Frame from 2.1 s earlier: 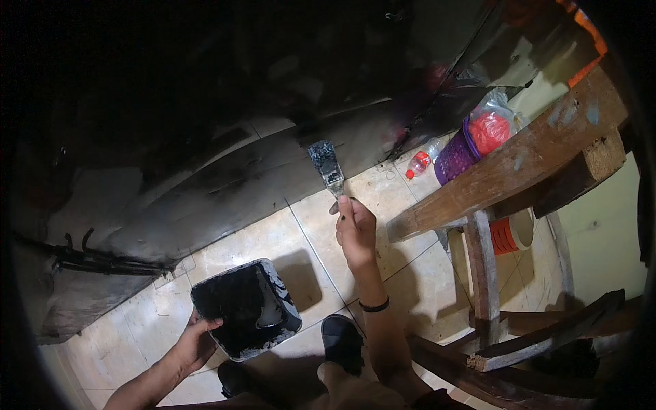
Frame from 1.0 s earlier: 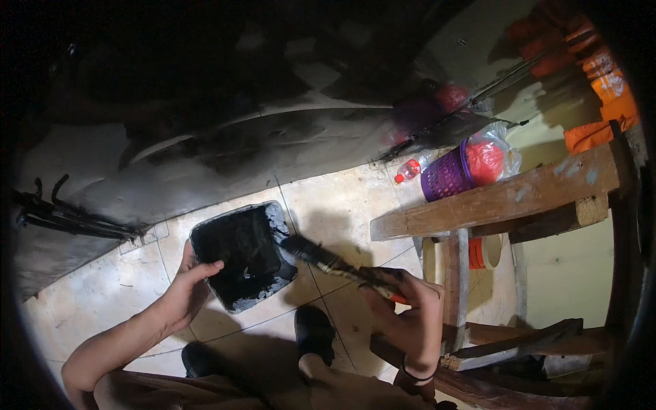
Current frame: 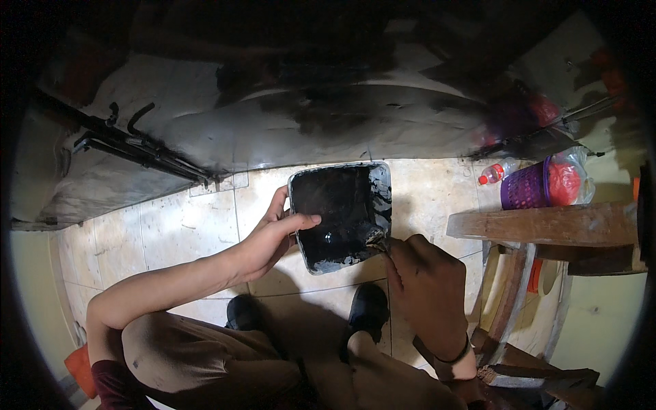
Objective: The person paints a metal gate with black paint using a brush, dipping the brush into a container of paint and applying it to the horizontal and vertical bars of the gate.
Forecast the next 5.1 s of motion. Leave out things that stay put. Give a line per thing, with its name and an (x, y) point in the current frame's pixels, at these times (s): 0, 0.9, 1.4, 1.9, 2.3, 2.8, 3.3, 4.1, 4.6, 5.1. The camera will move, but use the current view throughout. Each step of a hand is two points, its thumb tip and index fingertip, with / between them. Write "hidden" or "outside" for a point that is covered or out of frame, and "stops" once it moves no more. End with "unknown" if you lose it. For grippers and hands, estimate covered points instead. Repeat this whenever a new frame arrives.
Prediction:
square plastic paint container: (339, 216) (334, 229) (345, 222) (354, 222) (325, 212) (311, 214) (309, 212) (307, 213) (296, 214) (299, 215)
orange-handled paintbrush: (381, 243) (368, 260) (394, 255) (391, 255) (390, 227) (428, 168) (435, 164) (435, 169) (443, 151) (451, 163)
left hand: (318, 220)/(306, 186) (306, 228)/(312, 213) (315, 223)/(318, 190) (320, 217)/(323, 202) (288, 208)/(299, 209) (280, 211)/(295, 208) (280, 209)/(295, 204) (278, 210)/(292, 206) (268, 213)/(283, 207) (270, 212)/(286, 205)
right hand: (392, 261)/(396, 249) (388, 287)/(395, 277) (399, 272)/(404, 260) (399, 277)/(399, 268) (402, 248)/(395, 243) (431, 178)/(426, 185) (437, 170)/(433, 178) (438, 175)/(432, 182) (446, 166)/(437, 168) (453, 169)/(445, 178)

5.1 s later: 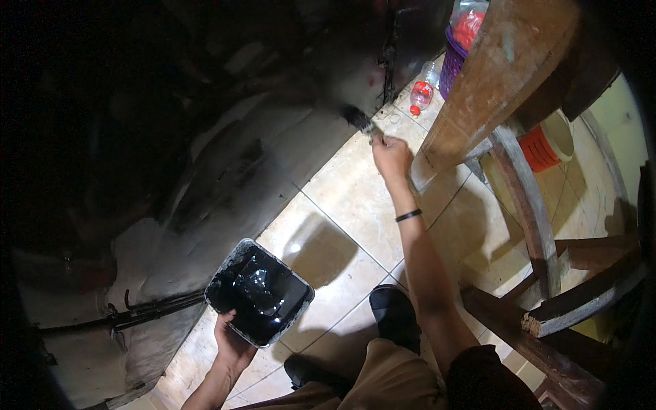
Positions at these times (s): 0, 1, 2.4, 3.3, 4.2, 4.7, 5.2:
orange-handled paintbrush: (371, 130) (338, 167) (364, 168) (387, 86) (366, 132) (362, 155) (357, 175)
left hand: (232, 309)/(250, 290) (229, 312)/(248, 295) (226, 315)/(244, 297) (227, 317)/(244, 298) (224, 316)/(244, 299) (226, 315)/(247, 298) (244, 318)/(257, 307)
right hand: (376, 135)/(379, 147) (344, 174)/(347, 178) (363, 170)/(365, 175) (388, 101)/(380, 109) (374, 139)/(372, 146) (367, 157)/(365, 161) (367, 183)/(362, 190)

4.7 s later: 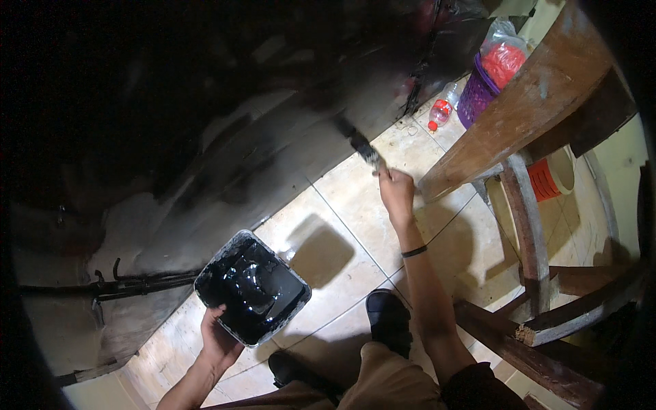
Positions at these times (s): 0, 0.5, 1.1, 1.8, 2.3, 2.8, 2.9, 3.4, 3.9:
square plastic paint container: (252, 288) (264, 290) (273, 292) (264, 292) (261, 289) (264, 286) (263, 286) (255, 288) (251, 288)
orange-handled paintbrush: (375, 160) (369, 179) (303, 298) (300, 298) (332, 285) (328, 285) (326, 270) (320, 197) (324, 200)
left hand: (220, 304)/(242, 288) (237, 310)/(251, 300) (249, 309)/(246, 288) (243, 309)/(241, 288) (239, 305)/(236, 284) (242, 304)/(248, 285) (238, 302)/(252, 292) (231, 307)/(243, 300) (226, 309)/(241, 297)
right hand: (381, 163)/(377, 167) (378, 188)/(372, 194) (327, 308)/(318, 297) (325, 305)/(312, 296) (355, 291)/(349, 282) (347, 287)/(344, 283) (345, 275)/(344, 279) (329, 203)/(326, 211) (332, 207)/(329, 212)

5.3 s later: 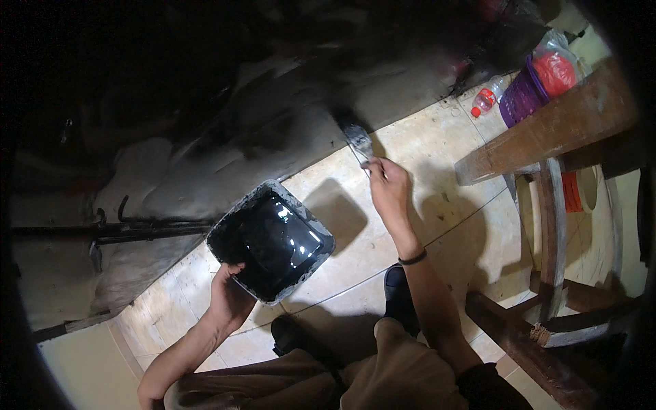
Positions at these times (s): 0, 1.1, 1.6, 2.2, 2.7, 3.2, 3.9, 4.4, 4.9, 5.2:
square plastic paint container: (271, 242) (267, 241) (262, 243) (258, 244) (249, 245) (245, 252) (271, 245) (283, 236) (272, 239) (270, 242)
orange-handled paintbrush: (363, 150) (360, 145) (334, 159) (344, 156) (332, 166) (316, 177) (382, 142) (433, 124) (450, 105) (447, 106)
left hand: (240, 264)/(257, 249) (235, 265)/(253, 248) (232, 265)/(250, 247) (228, 267)/(245, 249) (218, 268)/(236, 249) (217, 274)/(232, 251) (240, 263)/(257, 239) (252, 254)/(268, 231) (242, 256)/(260, 236) (239, 258)/(257, 237)
right hand: (371, 161)/(364, 166) (366, 162)/(359, 165) (343, 174)/(337, 179) (351, 171)/(346, 174) (342, 180)/(339, 186) (324, 191)/(324, 199) (389, 153)/(382, 157) (433, 130)/(429, 135) (452, 112)/(445, 120) (451, 113)/(447, 121)

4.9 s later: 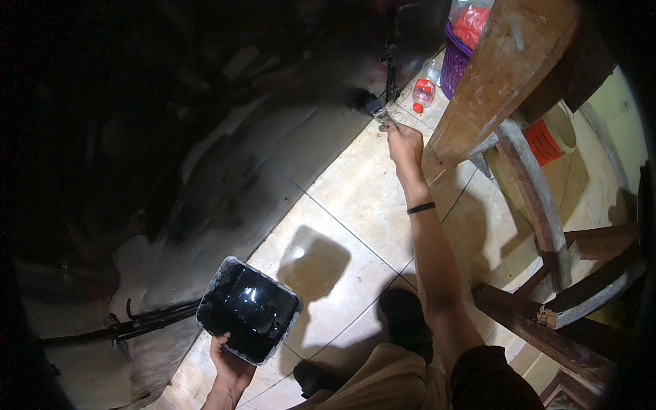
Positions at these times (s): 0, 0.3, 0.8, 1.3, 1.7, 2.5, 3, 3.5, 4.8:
square plastic paint container: (249, 311) (249, 313) (244, 316) (246, 316) (246, 318) (246, 319) (241, 322) (218, 338) hidden
orange-handled paintbrush: (382, 116) (383, 117) (398, 115) (380, 115) (379, 126) (356, 125) (346, 144) (334, 155) hidden
left hand: (226, 332)/(241, 310) (225, 333)/(239, 311) (222, 336)/(236, 314) (224, 338)/(238, 316) (224, 337)/(238, 316) (224, 340)/(237, 316) (220, 344)/(231, 319) (197, 356)/(209, 334) unknown
right hand: (387, 122)/(385, 132) (389, 123)/(389, 131) (396, 119)/(398, 121) (388, 126)/(384, 129) (387, 139)/(378, 141) (372, 134)/(362, 138) (361, 155)/(353, 160) (349, 169)/(337, 173) unknown

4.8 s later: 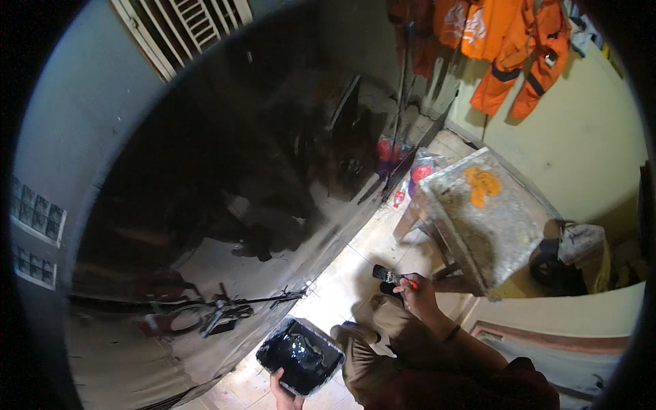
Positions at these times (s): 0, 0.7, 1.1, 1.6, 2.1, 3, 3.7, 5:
square plastic paint container: (300, 356) (398, 362) (370, 382) (211, 401) outside outside outside outside
orange-handled paintbrush: (395, 279) (544, 261) (540, 371) outside (134, 408) hidden hidden hidden
left hand: (279, 366)/(285, 352) (368, 395)/(368, 368) outside/(332, 379) outside/(205, 397) outside outside outside outside
right hand: (403, 279)/(400, 280) (574, 259)/(560, 264) unknown

